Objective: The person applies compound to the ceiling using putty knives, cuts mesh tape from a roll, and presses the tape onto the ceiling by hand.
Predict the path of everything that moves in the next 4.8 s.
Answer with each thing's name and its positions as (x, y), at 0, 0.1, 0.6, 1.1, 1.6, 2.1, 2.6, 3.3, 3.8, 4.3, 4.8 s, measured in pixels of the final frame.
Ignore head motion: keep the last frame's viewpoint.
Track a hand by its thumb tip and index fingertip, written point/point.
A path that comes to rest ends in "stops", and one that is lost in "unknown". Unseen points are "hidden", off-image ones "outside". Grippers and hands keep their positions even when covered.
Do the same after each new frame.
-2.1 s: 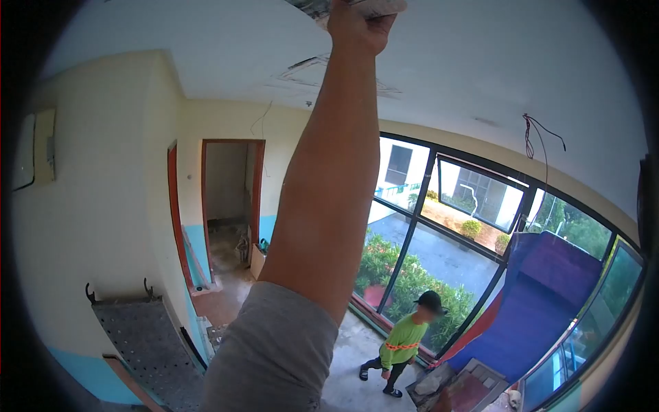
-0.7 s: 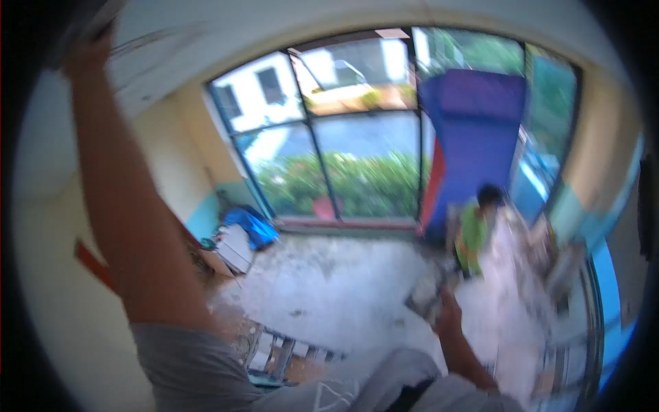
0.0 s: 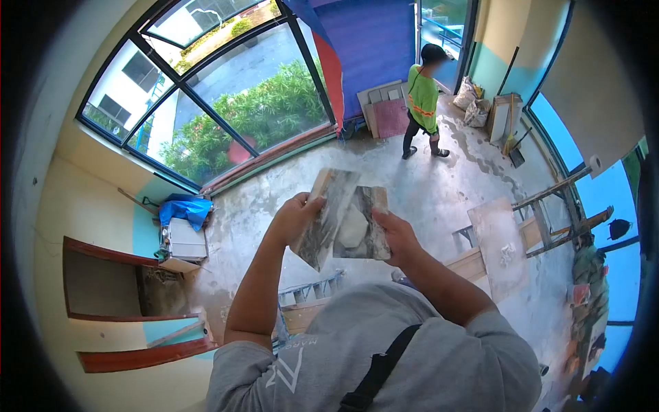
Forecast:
wide putty knife with wooden handle: (327, 218) (327, 223) (299, 224) (396, 202) (403, 182) (451, 161) (265, 118) hidden hidden hidden (383, 192)
wide putty knife with lump of compound: (362, 222) (364, 229) (439, 212) (435, 194) (480, 152) (478, 148) (418, 151) (379, 177) (400, 172) (421, 161) (426, 183)
left hand: (321, 200)/(319, 205) (323, 207)/(315, 210) (294, 223)/(291, 214) (394, 222)/(394, 212) (403, 193)/(392, 185) (449, 175)/(429, 164) (273, 166)/(247, 164) unknown
right hand: (376, 210)/(361, 212) (379, 216)/(366, 217) (457, 210)/(443, 202) (454, 187)/(438, 184) (497, 148)/(484, 142) (489, 153)/(483, 144) (435, 148)/(422, 129) (390, 186)/(381, 163) (418, 164)/(401, 159) (437, 166)/(429, 153) (432, 161)/(406, 166)

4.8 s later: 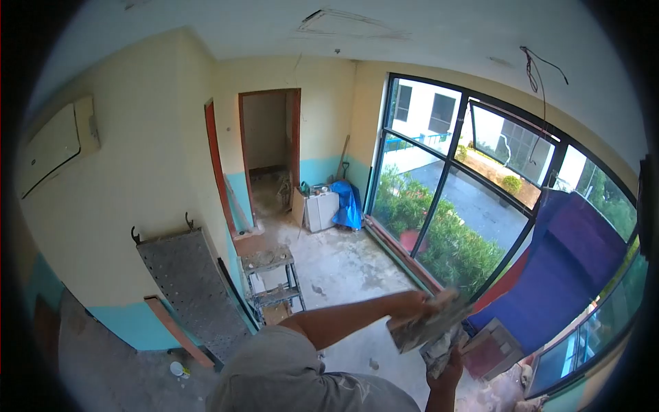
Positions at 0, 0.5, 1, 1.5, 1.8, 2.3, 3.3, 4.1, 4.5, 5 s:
wide putty knife with wooden handle: (428, 322) (369, 301) (401, 294) (347, 55) outside outside (432, 295) (390, 289) (403, 307) (414, 324)
wide putty knife with lump of compound: (443, 351) (441, 323) (438, 305) (438, 323) (448, 338) (459, 353) (435, 343) (442, 333) (436, 330) (472, 341)
left hand: (438, 306)/(429, 304) (367, 301)/(358, 284) (391, 300)/(385, 278) (333, 67)/(330, 54) outside outside (433, 274)/(426, 276) (389, 287)/(385, 280) (405, 313)/(411, 304) (407, 329)/(409, 319)
right hand: (459, 346)/(450, 333) (454, 327)/(451, 318) (439, 312)/(445, 303) (450, 326)/(454, 315) (456, 343)/(454, 338) (466, 360)/(464, 356) (453, 344)/(442, 333) (454, 336)/(448, 327) (450, 333)/(444, 326) (480, 346)/(485, 339)

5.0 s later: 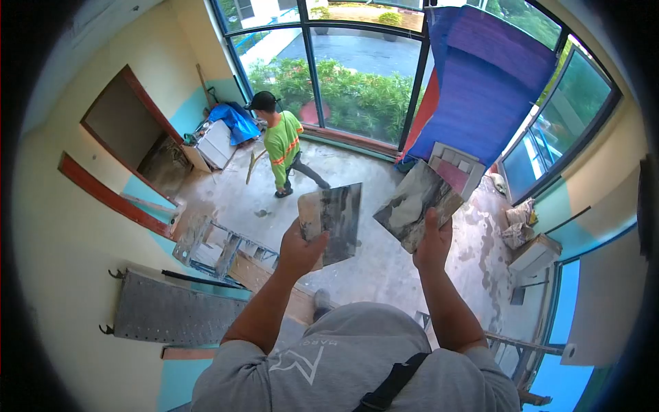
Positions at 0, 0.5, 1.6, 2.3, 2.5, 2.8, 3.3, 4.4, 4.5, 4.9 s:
wide putty knife with wooden handle: (332, 224) (385, 235) hidden hidden outside (349, 244) (280, 244) hidden hidden hidden
wide putty knife with lump of compound: (417, 207) (427, 226) (436, 218) (426, 235) (423, 226) (389, 254) (376, 208) (420, 230) (430, 227) (438, 230)
left hand: (327, 236)/(322, 221) (369, 253)/(359, 233) unknown
right hand: (431, 212)/(433, 197) (436, 236)/(437, 215) (444, 225)/(458, 212) (446, 235)/(439, 219) (436, 233)/(426, 220) (400, 234)/(375, 227) (397, 208)/(391, 191) (433, 230)/(429, 215) (446, 228)/(440, 215) (452, 233)/(451, 218)

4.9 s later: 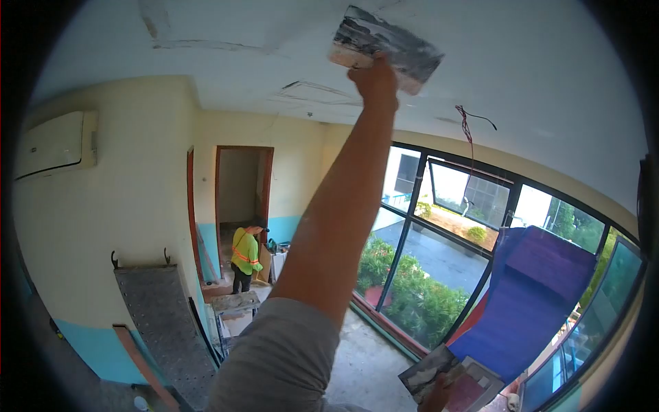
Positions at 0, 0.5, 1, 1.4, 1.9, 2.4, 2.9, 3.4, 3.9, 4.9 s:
wide putty knife with wooden handle: (386, 48) (358, 20) outside (310, 23) (396, 43) (401, 282) (336, 357) (337, 323) (318, 261) hidden
wide putty knife with lump of compound: (431, 374) (416, 367) (402, 365) (406, 366) (425, 376) (407, 364) (397, 353) (406, 316) (369, 296) (335, 335)
left hand: (377, 51)/(363, 58) outside outside (290, 23)/(294, 19) (385, 45)/(397, 43) (396, 267)/(386, 266) (338, 350)/(326, 343) (331, 331)/(318, 312) (301, 274)/(295, 264) unknown
right hand: (440, 376)/(444, 370) (424, 370)/(425, 363) (406, 366)/(411, 361) (414, 368)/(412, 366) (433, 379)/(432, 377) (417, 370)/(410, 363) (409, 354)/(401, 348) (416, 324)/(419, 311) (377, 307)/(381, 291) (345, 339)/(343, 327)

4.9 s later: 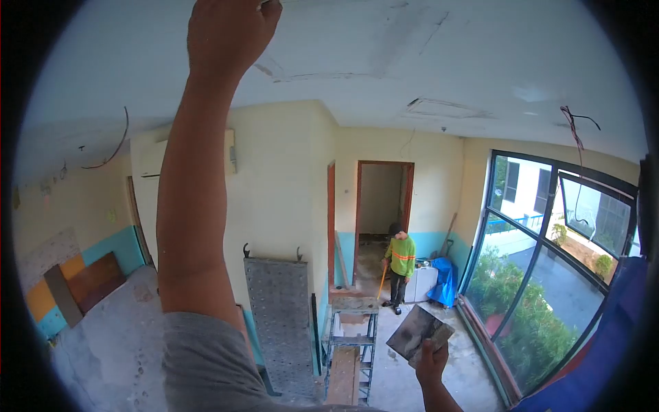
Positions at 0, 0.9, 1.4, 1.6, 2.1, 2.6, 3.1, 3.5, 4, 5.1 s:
wide putty knife with wooden handle: hidden hidden (193, 16) (251, 106) (367, 276) (388, 328) (410, 330) (415, 325) (424, 270) (413, 31)
wide putty knife with lump of compound: (420, 336) (418, 343) (419, 345) (416, 345) (409, 347) (447, 345) (458, 328) (470, 310) (439, 333) (481, 408)
left hand: (268, 0)/outside outside (183, 18)/outside (187, 13)/outside (363, 266)/(357, 254) (387, 321)/(379, 313) (394, 340)/(401, 330) (399, 340)/(413, 333) (417, 290)/(415, 276) (394, 29)/(386, 35)
right hand: (426, 342)/(430, 331) (425, 347)/(428, 339) (426, 348)/(430, 338) (424, 348)/(428, 339) (424, 343)/(414, 341) (460, 344)/(449, 340) (475, 324)/(469, 320) (482, 312)/(484, 306) (446, 334)/(454, 328) (492, 409)/(500, 403)

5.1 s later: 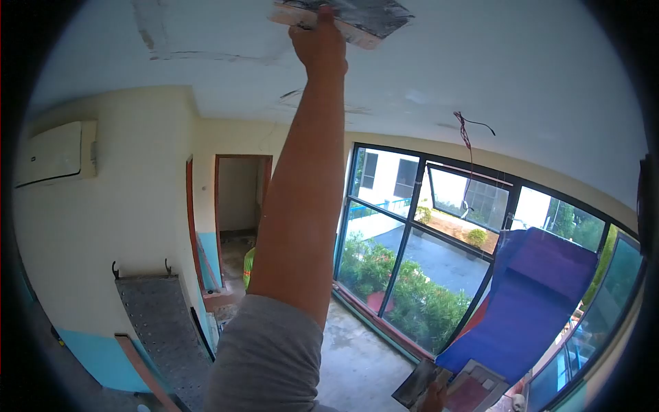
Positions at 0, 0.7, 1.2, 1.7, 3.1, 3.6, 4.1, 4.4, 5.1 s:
wide putty knife with wooden handle: (343, 16) (296, 28) outside (467, 93) (350, 344) (348, 315) (330, 70) (342, 57) (367, 33)
wide putty knife with lump of compound: (422, 384) (410, 388) (421, 395) (443, 391) (388, 334) (405, 317) (427, 359) (443, 376) (437, 383)
left hand: (325, 9)/(306, 15) (282, 26)/(264, 40) outside (469, 133)/(443, 110) (341, 352)/(341, 341) (338, 336)/(347, 329) (326, 88)/(298, 74) outside (348, 24)/(335, 28)
right hand: (434, 382)/(437, 374) (424, 385)/(419, 381) (432, 394)/(431, 387) (462, 389)/(451, 381) (403, 330)/(396, 325) (402, 324)/(413, 312) (431, 362)/(437, 355) (452, 378)/(452, 377) (445, 384)/(453, 378)

